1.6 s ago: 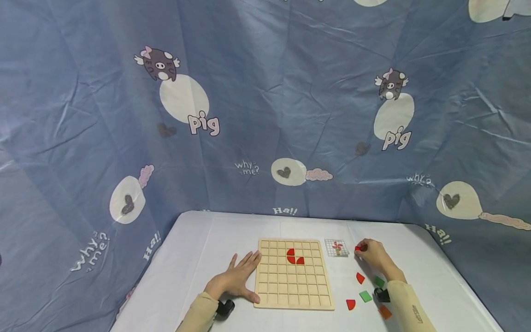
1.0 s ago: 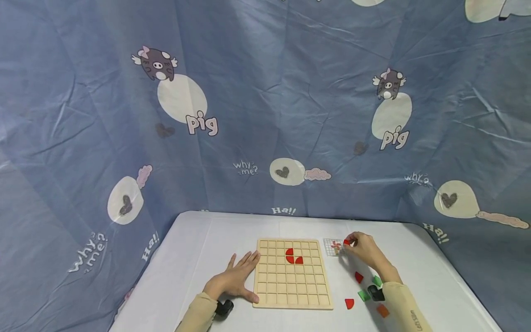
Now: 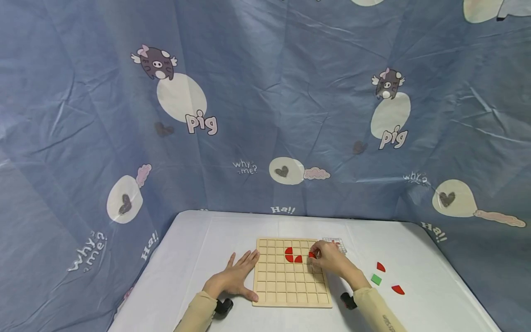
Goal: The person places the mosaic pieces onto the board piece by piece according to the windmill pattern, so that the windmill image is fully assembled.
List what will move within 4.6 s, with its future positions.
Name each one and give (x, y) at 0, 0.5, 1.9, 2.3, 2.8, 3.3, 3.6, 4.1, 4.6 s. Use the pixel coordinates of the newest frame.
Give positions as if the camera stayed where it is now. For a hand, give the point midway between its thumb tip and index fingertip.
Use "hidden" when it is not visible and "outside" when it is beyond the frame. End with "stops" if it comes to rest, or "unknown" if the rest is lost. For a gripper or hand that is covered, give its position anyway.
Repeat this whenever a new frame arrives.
right hand: (305, 256) (300, 259) (300, 260) (300, 259) (302, 257) (327, 254) (348, 254) (372, 261) (374, 266)

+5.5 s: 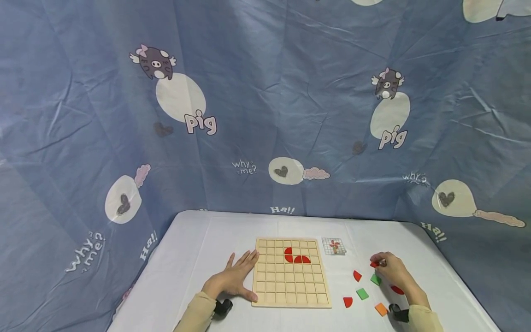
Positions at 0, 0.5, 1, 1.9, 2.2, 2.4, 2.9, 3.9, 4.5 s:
red quarter-circle mosaic piece: (374, 265) (374, 263) (372, 261) (371, 262) (363, 258) (354, 257) (322, 256) (279, 265) (279, 266)
right hand: (369, 265) (368, 264) (366, 263) (365, 264) (357, 261) (348, 260) (315, 257) (273, 266) (273, 268)

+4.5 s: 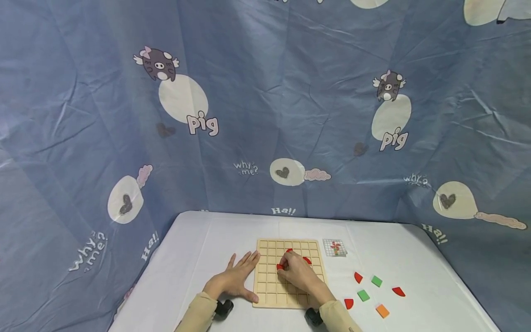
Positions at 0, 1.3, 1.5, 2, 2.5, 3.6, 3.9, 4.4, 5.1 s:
red quarter-circle mosaic piece: (349, 303) (349, 303) (349, 303) hidden hidden (349, 302) (348, 301) (347, 298) (326, 280)
right hand: (274, 269) (276, 267) (279, 266) (298, 271) (322, 283) (341, 304) (340, 304) (340, 300) (318, 281)

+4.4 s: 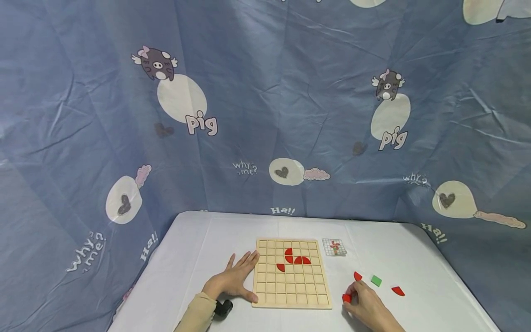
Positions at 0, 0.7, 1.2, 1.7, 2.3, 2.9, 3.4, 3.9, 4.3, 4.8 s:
red quarter-circle mosaic piece: (347, 298) (325, 279) (304, 270) (294, 266) (290, 268) stops
right hand: (340, 300) (318, 280) (297, 271) (286, 267) (283, 269) (282, 268) (282, 268) (283, 268) (284, 268) (297, 268)

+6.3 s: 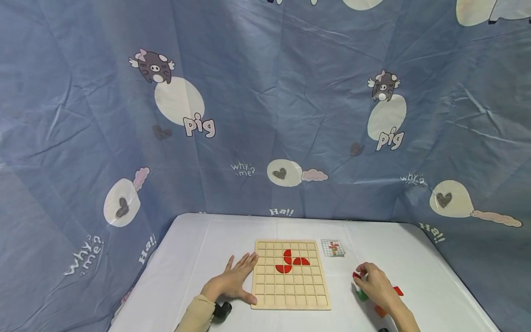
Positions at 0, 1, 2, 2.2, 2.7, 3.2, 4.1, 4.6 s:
red quarter-circle mosaic piece: (356, 275) (353, 277) (354, 277) (353, 274) (350, 274) (349, 275) (349, 273) (332, 269)
right hand: (350, 275) (350, 278) (346, 277) (347, 277) (343, 276) (342, 275) (342, 276) (325, 271)

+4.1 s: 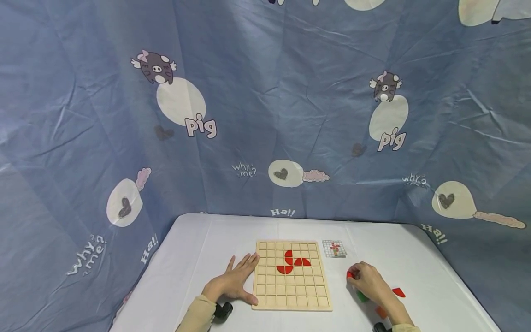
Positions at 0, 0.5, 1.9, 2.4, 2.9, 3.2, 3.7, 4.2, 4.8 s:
red quarter-circle mosaic piece: (350, 274) (333, 270) (298, 268) stops
right hand: (343, 277) (326, 272) (292, 269) (292, 270) (292, 270) (291, 270) (296, 270) (318, 272) (358, 279)

